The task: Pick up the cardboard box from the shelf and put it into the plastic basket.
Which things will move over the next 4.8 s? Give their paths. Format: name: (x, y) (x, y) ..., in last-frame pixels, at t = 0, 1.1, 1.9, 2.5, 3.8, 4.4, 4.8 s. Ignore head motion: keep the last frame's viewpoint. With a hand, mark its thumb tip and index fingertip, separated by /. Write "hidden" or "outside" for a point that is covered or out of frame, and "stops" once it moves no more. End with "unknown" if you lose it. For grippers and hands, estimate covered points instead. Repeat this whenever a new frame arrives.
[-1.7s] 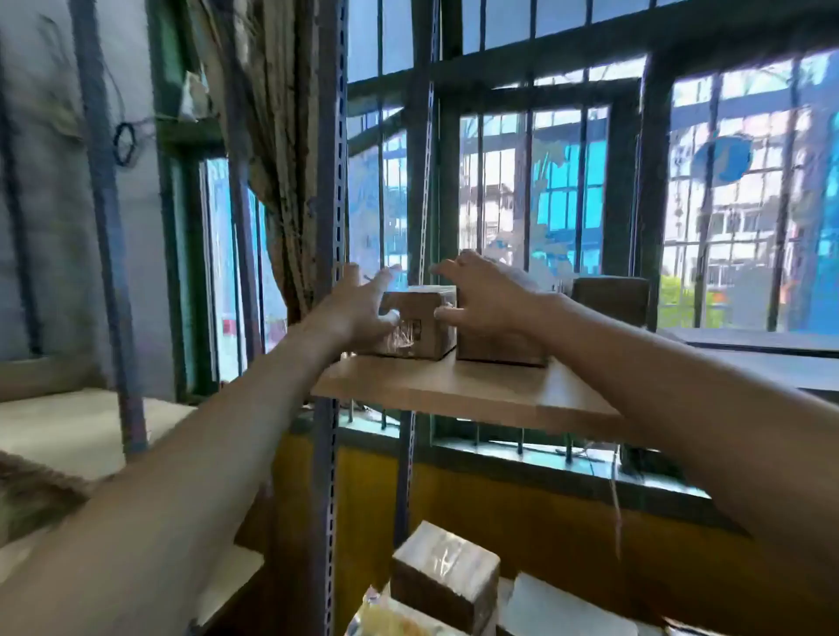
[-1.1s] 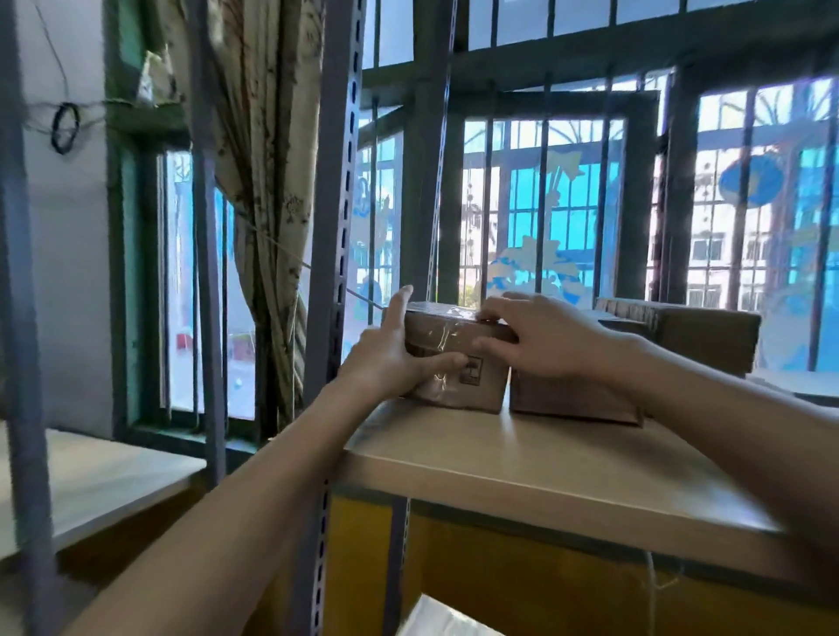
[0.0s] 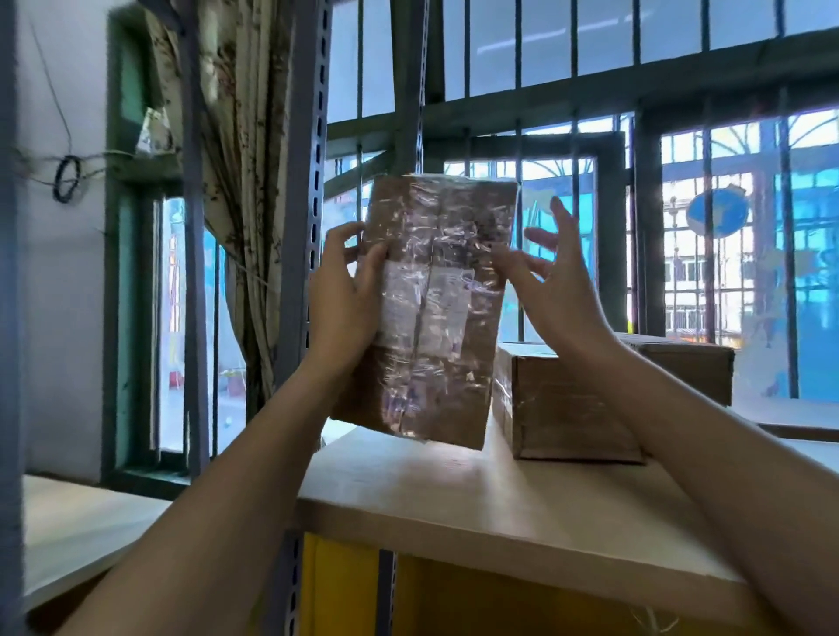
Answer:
wide taped cardboard box with white end label: (426, 312) (389, 397) stops
brown cardboard box with shipping label: (564, 403) (570, 408) (666, 246) (593, 244) (536, 401) stops
narrow tape-wrapped cardboard box: (682, 370) (682, 370) (682, 370) (682, 370) (661, 377) (627, 219) (673, 248)
left hand: (382, 238)/(369, 218) (505, 311)/(507, 285) (578, 261)/(558, 218) (553, 301)/(512, 236) (553, 343)/(531, 324) (599, 275)/(585, 240) (663, 300)/(684, 245)
right hand: (494, 247)/(546, 193) (496, 380)/(516, 341) (665, 336)/(673, 238) (616, 264)/(606, 236) (611, 335)/(648, 331) (667, 237)/(647, 217) (663, 283)/(643, 284)

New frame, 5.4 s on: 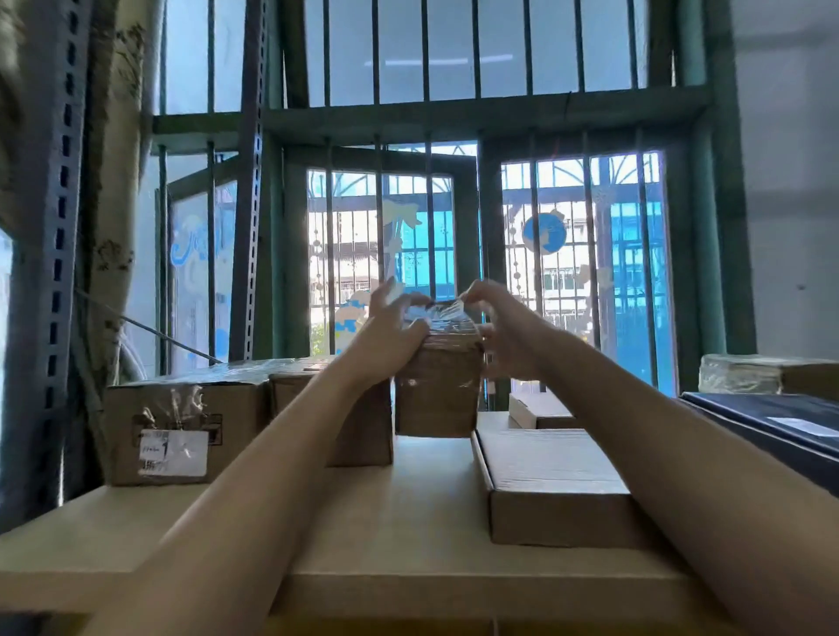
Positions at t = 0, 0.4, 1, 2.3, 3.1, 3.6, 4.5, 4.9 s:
narrow tape-wrapped cardboard box: (439, 370) (430, 401) (441, 400) stops
flat cardboard mailer box with red stamp: (564, 483) (564, 483) (583, 491) hidden hidden hidden hidden hidden
left hand: (429, 311)/(433, 296) (429, 361)/(415, 324) (570, 592)/(526, 472) unknown
right hand: (454, 302)/(446, 314) (427, 319)/(433, 315) (690, 588)/(606, 459) unknown

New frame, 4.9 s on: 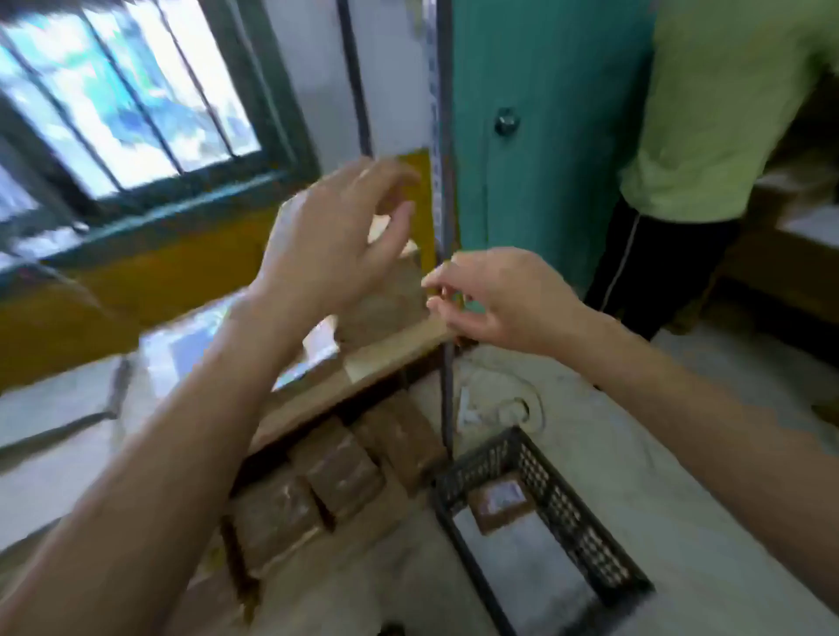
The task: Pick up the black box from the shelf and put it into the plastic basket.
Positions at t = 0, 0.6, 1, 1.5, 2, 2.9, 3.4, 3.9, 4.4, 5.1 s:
flat cardboard mailer box with red stamp: outside outside outside outside outside outside hidden hidden outside (543, 546)
left hand: (407, 200)/(417, 177) outside outside outside outside outside unknown
right hand: (430, 297)/(429, 287) outside outside outside outside outside outside unknown

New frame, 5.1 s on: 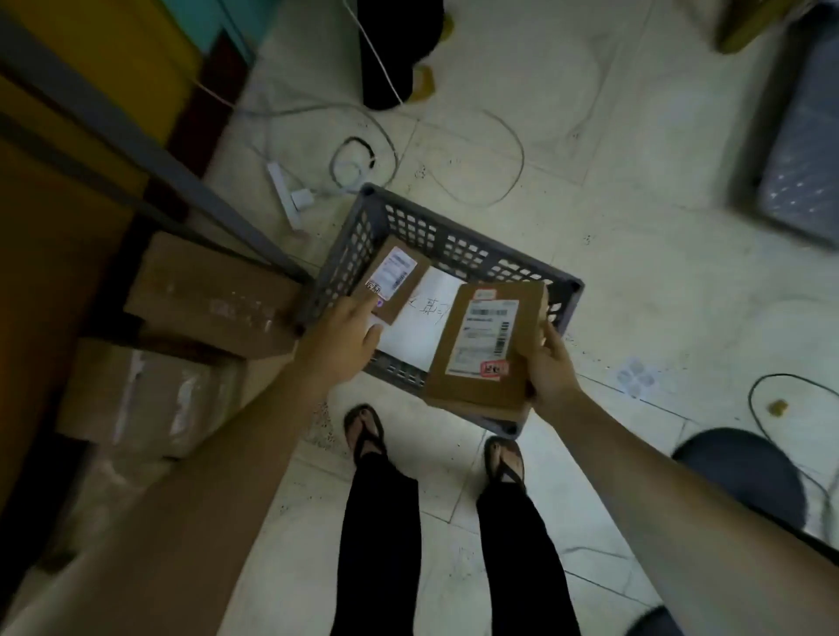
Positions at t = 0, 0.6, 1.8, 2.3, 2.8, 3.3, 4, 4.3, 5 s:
flat cardboard mailer box with red stamp: (486, 346) (390, 273) (406, 266) stops
right hand: (514, 339)/(526, 317) (403, 286)/(417, 279) unknown

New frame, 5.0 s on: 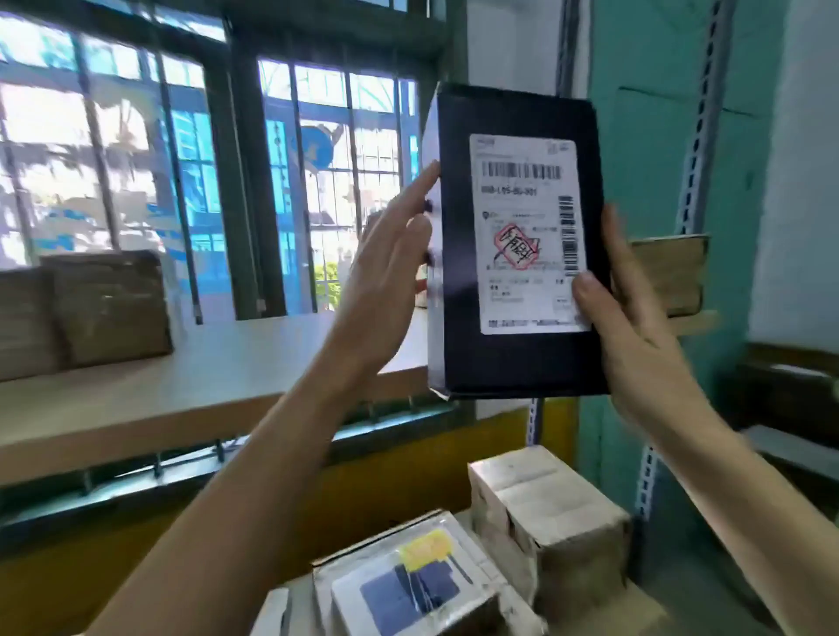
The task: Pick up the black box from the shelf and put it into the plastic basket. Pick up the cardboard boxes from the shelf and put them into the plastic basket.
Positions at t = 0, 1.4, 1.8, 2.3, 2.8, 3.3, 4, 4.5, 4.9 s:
black box with white label: (519, 244) outside outside stops
flat cardboard mailer box with red stamp: (595, 319) (595, 319) (595, 319) (595, 319) (595, 319) (595, 319) (504, 320) (449, 313) (551, 414)
left hand: (431, 209)/(442, 154) outside outside outside (547, 486)/(525, 440) (341, 306)/(346, 280) (467, 328)/(468, 315) (353, 236)/(341, 207) (492, 455)/(434, 448)
right hand: (575, 265)/(609, 195) outside outside outside (560, 517)/(534, 481) (459, 265)/(459, 259) (546, 341)/(513, 291) (547, 235)/(547, 253) (658, 463)/(611, 420)

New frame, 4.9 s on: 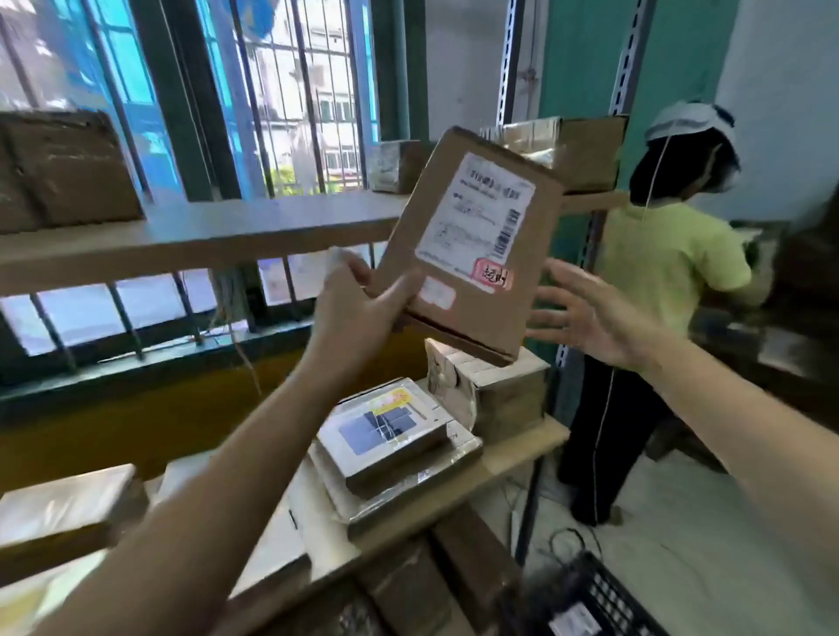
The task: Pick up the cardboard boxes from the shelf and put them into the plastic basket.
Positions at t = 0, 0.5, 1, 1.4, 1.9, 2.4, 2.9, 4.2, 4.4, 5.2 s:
flat cardboard mailer box with red stamp: (468, 243) (627, 570) outside (579, 631) (584, 624) (584, 624) hidden hidden hidden hidden
small worn cardboard box with torn label: (400, 167) (400, 167) (400, 167) (400, 167) (400, 167) (400, 167) (400, 167) (383, 178) (384, 184) (387, 164)
left hand: (422, 268)/(379, 266) (581, 531)/(567, 510) (558, 632)/(568, 610) (558, 600)/(569, 581) (568, 608)/(576, 582) (619, 474)/(616, 465) (407, 162)/(407, 139) (317, 123)/(294, 119) (334, 134)/(335, 164) (356, 146)/(344, 117)
right hand: (538, 271)/(520, 261) (648, 571)/(672, 564) outside outside outside (633, 521)/(622, 506) (469, 200)/(449, 174) (396, 110)/(401, 137) (371, 121)/(374, 140) (410, 144)/(396, 103)

